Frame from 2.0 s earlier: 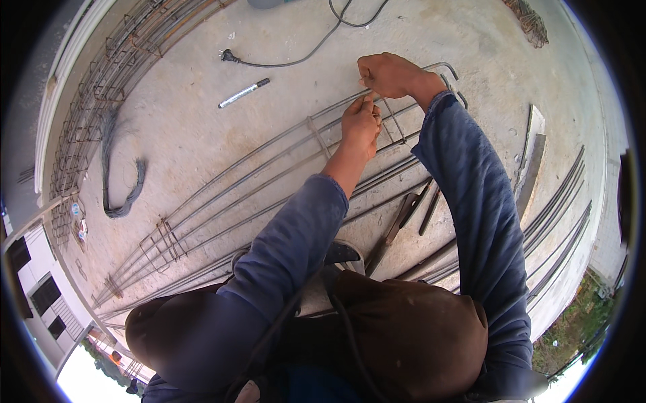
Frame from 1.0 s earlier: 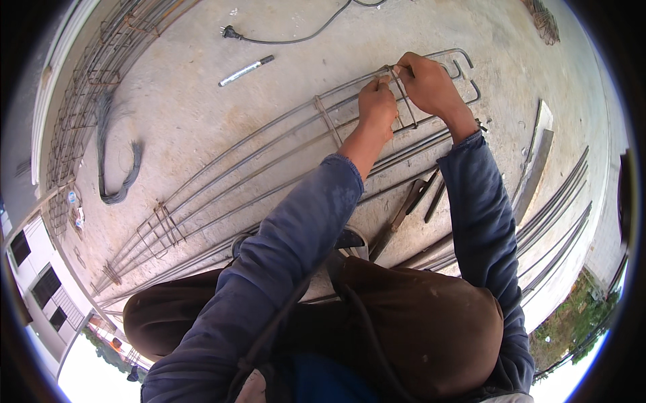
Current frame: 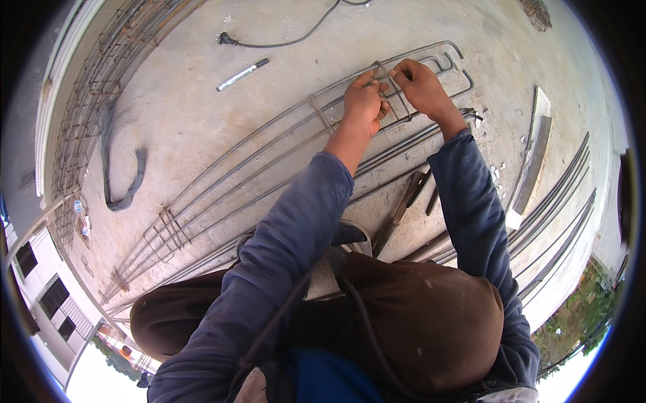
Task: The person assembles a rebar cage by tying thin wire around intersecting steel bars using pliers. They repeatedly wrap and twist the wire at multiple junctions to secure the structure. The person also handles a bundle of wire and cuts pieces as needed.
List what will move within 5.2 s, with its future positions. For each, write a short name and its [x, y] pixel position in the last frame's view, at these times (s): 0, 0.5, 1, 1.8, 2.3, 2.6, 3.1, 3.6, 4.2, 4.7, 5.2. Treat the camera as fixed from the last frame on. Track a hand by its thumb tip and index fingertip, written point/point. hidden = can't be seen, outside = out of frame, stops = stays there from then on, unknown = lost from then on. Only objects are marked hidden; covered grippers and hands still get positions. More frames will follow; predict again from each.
thin piece of tie wire: [385, 70] [380, 66] [382, 66] [383, 63] [382, 64] [391, 47] [384, 55] [385, 61] [377, 51] [379, 64] [399, 27]
left hand: [375, 78]/[379, 71] [378, 64]/[382, 74] [379, 64]/[384, 75] [385, 70]/[388, 72] [374, 54]/[379, 65] [382, 22]/[392, 45] [389, 72]/[380, 60] [381, 71]/[379, 66] [374, 44]/[373, 32] [364, 70]/[359, 64] [406, 58]/[390, 44]
right hand: [391, 73]/[397, 76] [388, 66]/[402, 68] [394, 63]/[392, 55] [383, 53]/[382, 52] [388, 73]/[387, 65] [386, 62]/[388, 60] [390, 55]/[387, 51] [392, 54]/[390, 54] [382, 72]/[376, 69] [392, 51]/[397, 56] [409, 193]/[434, 193]

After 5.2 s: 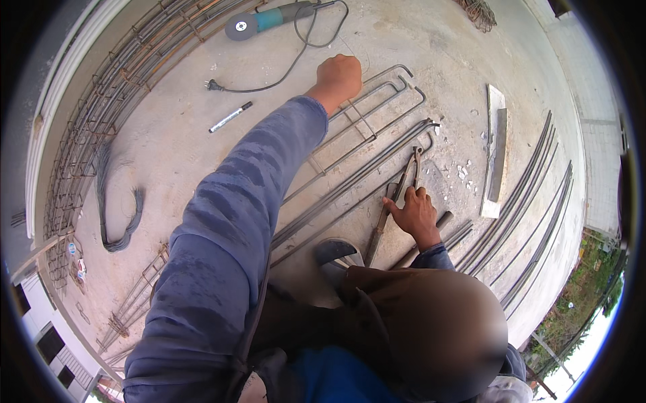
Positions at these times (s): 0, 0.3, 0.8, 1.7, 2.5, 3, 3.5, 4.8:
steel tying pliers: [410, 177] [409, 176] [432, 157] [386, 75] [393, 65] [391, 62] [360, 57] [368, 64]
thin piece of tie wire: [353, 60] [338, 67] [346, 79] [358, 64] hidden hidden hidden [353, 72]
left hand: [362, 86]/[348, 77] [343, 79]/[339, 79] [348, 79]/[348, 78] [360, 78]/[364, 79] [390, 85]/[381, 78] [391, 92]/[381, 86] [375, 75]/[358, 71] [357, 72]/[356, 85]
right hand: [385, 203]/[408, 200] [391, 192]/[405, 193] [420, 167]/[419, 176] [393, 72]/[391, 66] [403, 70]/[404, 63] [399, 49]/[390, 45] [352, 35]/[350, 35] [376, 46]/[370, 41]

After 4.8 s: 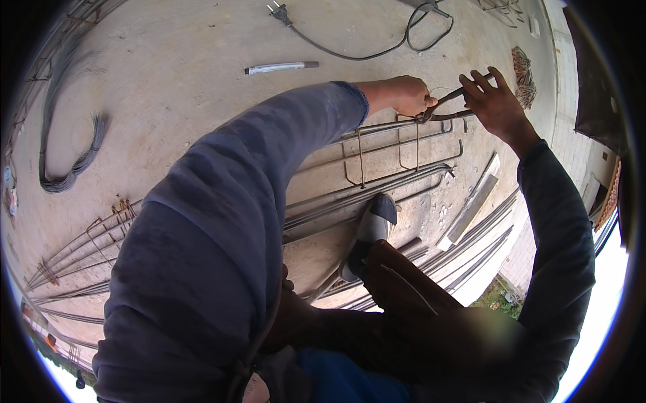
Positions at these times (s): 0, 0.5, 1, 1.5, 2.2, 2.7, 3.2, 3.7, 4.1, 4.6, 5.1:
steel tying pliers: [448, 105] [436, 95] [428, 85] [465, 107] [461, 101] [480, 151] [397, 107] [310, 119] [246, 245] stops
thin piece of tie wire: [429, 99] hidden hidden hidden hidden hidden [387, 102] [261, 126] [173, 265] [239, 287] [236, 281]
left hand: [437, 105]/[420, 108] [394, 142]/[372, 134] [423, 124]/[400, 102] [464, 121]/[452, 113] [455, 117]/[448, 107] [464, 121]/[467, 91] [391, 80]/[389, 92] [259, 138]/[248, 144] [178, 282]/[174, 262] [240, 301]/[239, 292] [225, 304]/[228, 293]
right hand: [473, 104]/[471, 95] [454, 80]/[451, 71] [439, 65]/[437, 61] [483, 119]/[480, 104] [469, 90]/[471, 87] [476, 177]/[493, 177] [386, 138]/[407, 131] [315, 155]/[297, 162] [267, 255]/[264, 241] [245, 289]/[235, 278] [251, 280]/[258, 277]

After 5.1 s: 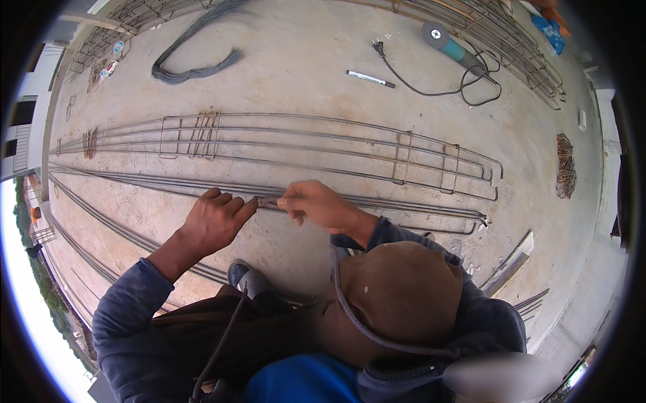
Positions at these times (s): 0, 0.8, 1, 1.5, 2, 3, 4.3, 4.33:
thin piece of tie wire: [264, 200] [237, 154] [263, 152] [272, 150] [211, 160] [242, 160] [359, 165] [358, 165]
rectangular steel stirrup: [214, 135] [214, 135] [214, 135] [214, 135] [214, 135] [242, 137] [348, 148] [348, 148]
left hand: [240, 216]/[251, 206] [236, 164]/[228, 172] [264, 161]/[252, 166] [271, 159]/[259, 164] [211, 167]/[211, 176] [240, 164]/[238, 161] [348, 178]/[343, 176] [349, 178]/[344, 176]
right hand: [280, 202]/[285, 210] [391, 182]/[400, 191] [389, 181]/[395, 189] [389, 182]/[393, 189] [386, 188]/[400, 193] [251, 116]/[250, 113] [361, 127]/[357, 122] [363, 126]/[357, 120]

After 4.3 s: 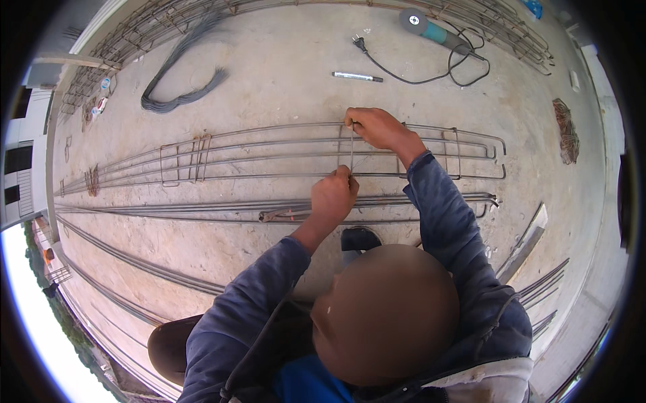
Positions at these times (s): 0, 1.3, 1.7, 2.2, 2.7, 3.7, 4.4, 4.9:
thin piece of tie wire: [359, 165] [340, 182] [345, 182] [357, 174] [354, 183] [349, 180] stops
left hand: [352, 180]/[347, 178] [338, 180]/[347, 185] [341, 185]/[349, 185] [359, 178]/[347, 176] [352, 178]/[349, 189] [349, 179]/[344, 186] stops
right hand: [357, 125]/[351, 120] [345, 165]/[339, 165] [354, 156]/[350, 156] [364, 159]/[367, 156] [363, 195]/[363, 194] [352, 171]/[351, 172] [349, 173]/[345, 170] [350, 172]/[356, 172]

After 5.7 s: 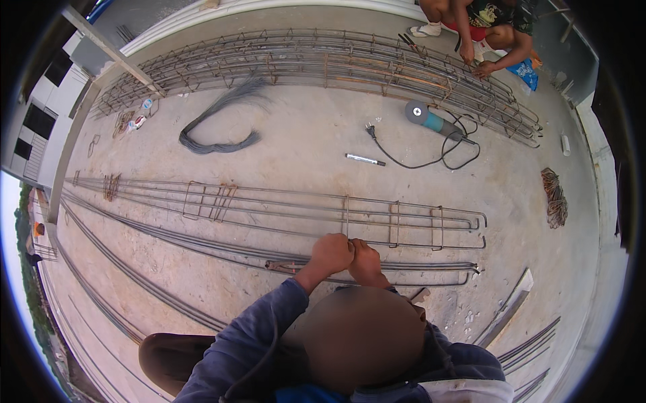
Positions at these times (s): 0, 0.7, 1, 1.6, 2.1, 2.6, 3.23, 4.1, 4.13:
steel tying pliers: [287, 267] [287, 267] [287, 267] [289, 268] [340, 275] [369, 273] [365, 265] [369, 236] [368, 233]
thin piece of tie wire: [351, 242] [244, 258] [263, 288] hidden hidden hidden hidden hidden hidden
left hand: [352, 245]/[344, 249] [244, 268]/[243, 267] [266, 293]/[264, 292] [303, 283]/[300, 283] [340, 270]/[342, 267] [374, 267]/[375, 267] [367, 260]/[376, 263] [373, 229]/[388, 236] [371, 228]/[387, 233]
right hand: [348, 250]/[349, 246] [357, 242]/[351, 246] [321, 286]/[323, 276] [305, 276]/[302, 270] [350, 296]/[347, 284] [379, 287]/[372, 281] [373, 281]/[376, 273] [400, 234]/[394, 225] [398, 227]/[392, 220]

